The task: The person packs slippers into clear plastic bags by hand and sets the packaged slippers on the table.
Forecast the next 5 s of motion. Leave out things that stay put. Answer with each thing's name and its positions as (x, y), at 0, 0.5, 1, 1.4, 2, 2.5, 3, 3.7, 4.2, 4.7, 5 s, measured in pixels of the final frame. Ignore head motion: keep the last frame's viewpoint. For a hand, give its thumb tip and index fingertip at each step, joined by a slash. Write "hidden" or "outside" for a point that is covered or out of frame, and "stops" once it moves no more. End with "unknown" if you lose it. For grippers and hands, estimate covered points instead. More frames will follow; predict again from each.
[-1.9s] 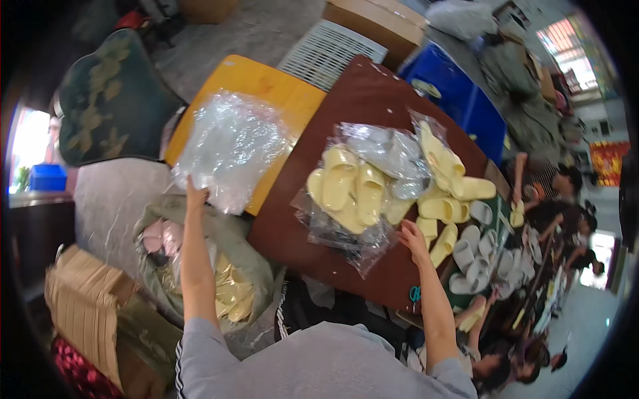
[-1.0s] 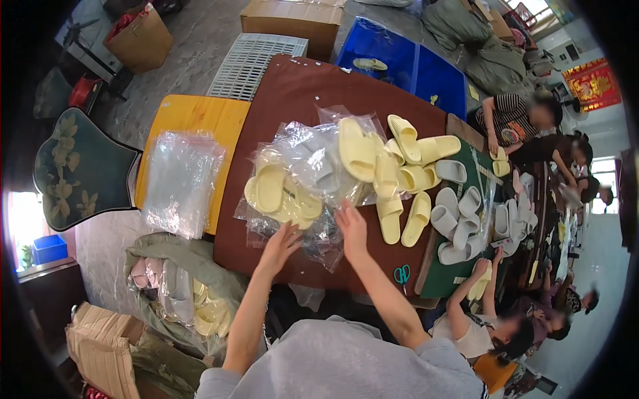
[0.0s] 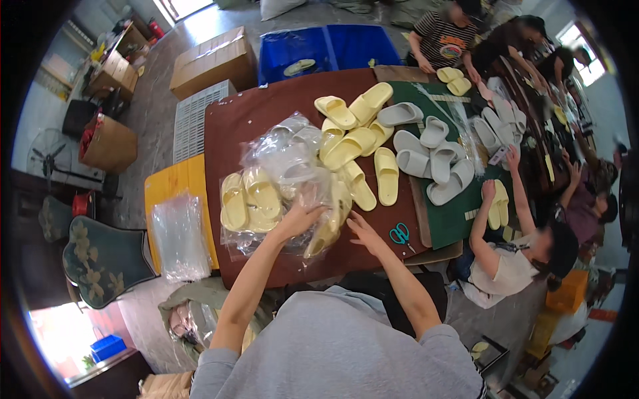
clear plastic bag: (324, 214) (390, 184) (390, 179) (404, 172) (398, 177) (415, 159) (402, 156) (273, 191) (259, 219) (179, 209) (142, 227)
pair of yellow slippers: (329, 214) (392, 186) (393, 176) (404, 158) (393, 168) (395, 165) (382, 201) stops
pair of grey slippers: (303, 175) (322, 188) (341, 202) (345, 201) (350, 197) (387, 193) (355, 227) stops
left hand: (321, 208)/(323, 197) (366, 156)/(375, 160) (373, 166)/(379, 170) (374, 177)/(380, 185) (372, 160)/(385, 168) (368, 145)/(381, 160) (341, 133)/(366, 147) (256, 219)/(260, 208) (237, 231)/(233, 218) (158, 240)/(152, 230) (151, 264)/(147, 260)
right hand: (348, 221)/(352, 213) (410, 219)/(400, 227) (417, 204)/(406, 198) (438, 180)/(426, 173) (441, 173)/(436, 183) (470, 135)/(462, 144) (466, 152)/(472, 142) (288, 267)/(283, 238) (315, 239)/(314, 233) (319, 224)/(318, 221) (315, 226)/(316, 224)

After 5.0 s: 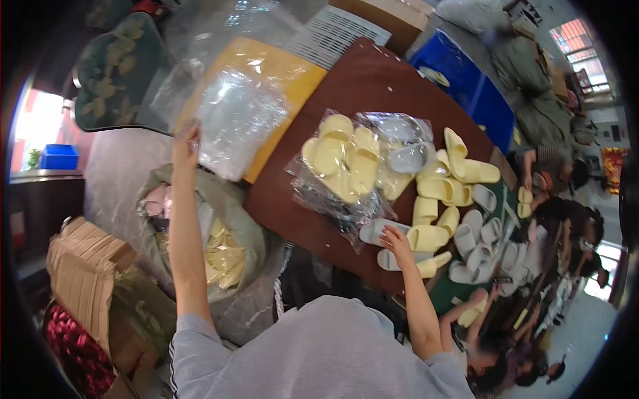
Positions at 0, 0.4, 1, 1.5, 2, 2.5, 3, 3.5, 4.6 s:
clear plastic bag: (225, 85) (232, 122) (241, 124) (241, 124) (241, 124) (241, 124) (241, 124) (241, 124) hidden
pair of grey slippers: (403, 143) (403, 143) (409, 145) (467, 191) (448, 252) (431, 227) (451, 243) (479, 211) (479, 211)
clear plastic bag: (399, 141) (399, 141) (401, 141) (476, 193) (475, 265) (450, 239) (469, 260) (451, 247) (337, 128)
left hand: (194, 129)/(192, 120) (199, 165)/(199, 163) (195, 168)/(182, 171) (372, 167)/(367, 135) (422, 239)/(424, 230) (424, 248)/(423, 233) (454, 239)/(457, 225) (461, 224)/(446, 202) (274, 131)/(271, 116)
right hand: (388, 232)/(385, 227) (400, 194)/(400, 189) (414, 165)/(415, 166) (499, 219)/(505, 205) (519, 269)/(532, 258) (434, 288)/(435, 280) (466, 293)/(466, 287) (455, 277)/(474, 271) (356, 228)/(367, 205)

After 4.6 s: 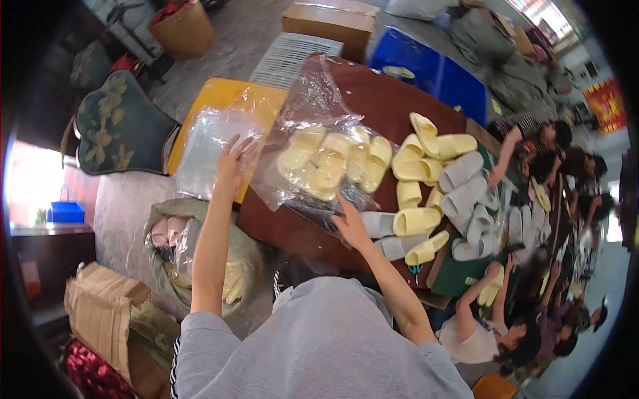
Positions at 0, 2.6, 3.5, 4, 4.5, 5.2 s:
clear plastic bag: (300, 135) (230, 153) stops
pair of yellow slippers: (316, 158) (424, 220) (462, 208) (463, 205) (454, 222) (454, 222)
clear plastic bag: (313, 162) (432, 219) (466, 212) (465, 214) (487, 207) (368, 171)
left hand: (242, 146)/(239, 135) (401, 207)/(404, 201) (469, 178)/(465, 181) (471, 175)/(466, 179) (485, 167)/(485, 177) (350, 169)/(354, 165)
right hand: (334, 219)/(339, 195) (431, 262)/(425, 265) (493, 241)/(484, 236) (498, 240)/(491, 232) (507, 256)/(502, 244) (365, 229)/(354, 226)

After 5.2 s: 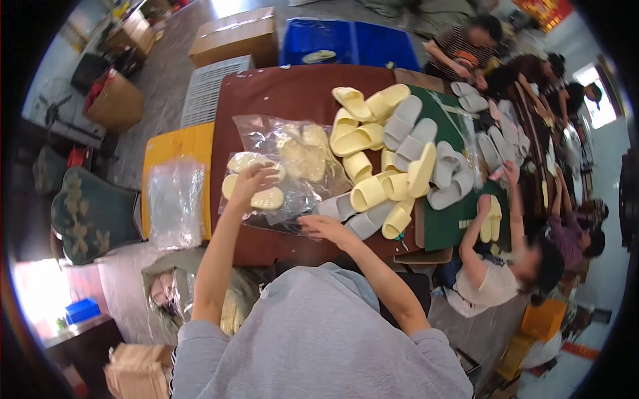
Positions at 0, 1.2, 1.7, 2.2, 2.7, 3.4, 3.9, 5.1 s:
clear plastic bag: (290, 165) (176, 202) (176, 204) (173, 204) (173, 204) (173, 204) (173, 204) hidden
pair of yellow slippers: (253, 182) (253, 182) (253, 182) (242, 172) (280, 176) (269, 176) (334, 171) (451, 151)
clear plastic bag: (258, 187) (258, 187) (258, 187) (243, 170) (286, 187) (274, 180) (325, 172) (215, 175)
left hand: (266, 171)/(272, 165) (183, 238)/(185, 238) (183, 248)/(178, 257) (240, 212)/(264, 206) (266, 187)/(289, 177) (261, 183)/(278, 170) (218, 155)/(266, 158) (163, 205)/(162, 190)
right hand: (306, 220)/(299, 220) (316, 187)/(321, 183) (296, 172)/(312, 159) (259, 213)/(232, 210) (357, 255)/(344, 256) (306, 212)/(315, 181) (382, 197)/(385, 181) (417, 175)/(418, 168)

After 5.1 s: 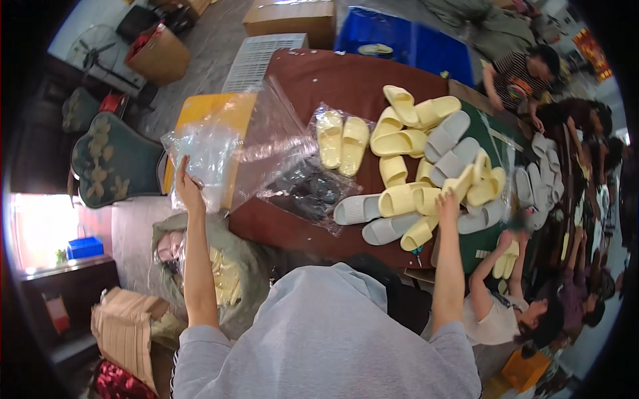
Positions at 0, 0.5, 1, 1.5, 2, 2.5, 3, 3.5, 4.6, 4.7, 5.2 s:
clear plastic bag: (245, 150) (196, 153) (199, 170) (201, 165) (201, 165) (201, 165) (201, 165) (201, 165) (201, 165) hidden hidden
pair of black slippers: (308, 190) (308, 190) (308, 190) (303, 187) (294, 169) (295, 199) (282, 187) (347, 191) (485, 178) stops
clear plastic bag: (310, 193) (310, 193) (310, 193) (304, 186) (293, 169) (274, 187) (281, 180) (351, 184) (295, 157) (256, 153) (193, 159)
left hand: (185, 171)/(186, 156) (185, 189)/(171, 184) (190, 210)/(180, 208) (270, 232)/(271, 225) (287, 240)/(293, 238) (303, 212)/(319, 205) (284, 177)/(312, 176) (275, 152)/(295, 155) (223, 169)/(225, 154) (206, 171)/(197, 161) (185, 193)/(171, 192)
right hand: (447, 193)/(449, 186) (345, 220)/(345, 212) (369, 216)/(364, 206) (340, 214)/(347, 215) (297, 208)/(293, 207) (293, 266)/(269, 264) (311, 229)/(338, 201) (385, 226)/(390, 213) (459, 191)/(461, 185) (426, 195)/(424, 190) (365, 214)/(363, 212)

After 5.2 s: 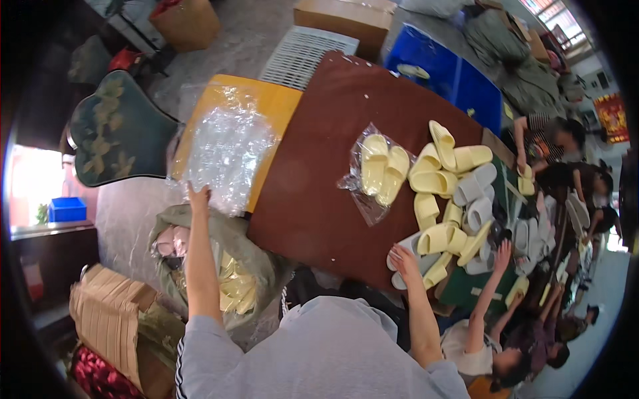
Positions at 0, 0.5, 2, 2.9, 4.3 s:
pair of yellow slippers: (383, 170) (383, 170) (417, 243) (420, 219) (518, 215)
clear plastic bag: (378, 175) (378, 175) (399, 228) (394, 203) (372, 189)
left hand: (208, 186)/(189, 180) (200, 215)/(188, 205) (372, 229)/(381, 224) (378, 209)/(384, 209) (365, 168)/(370, 159)
right hand: (398, 248)/(395, 245) (382, 194)/(377, 198) (480, 254)/(478, 246) (423, 264)/(424, 254) (405, 255)/(405, 239)

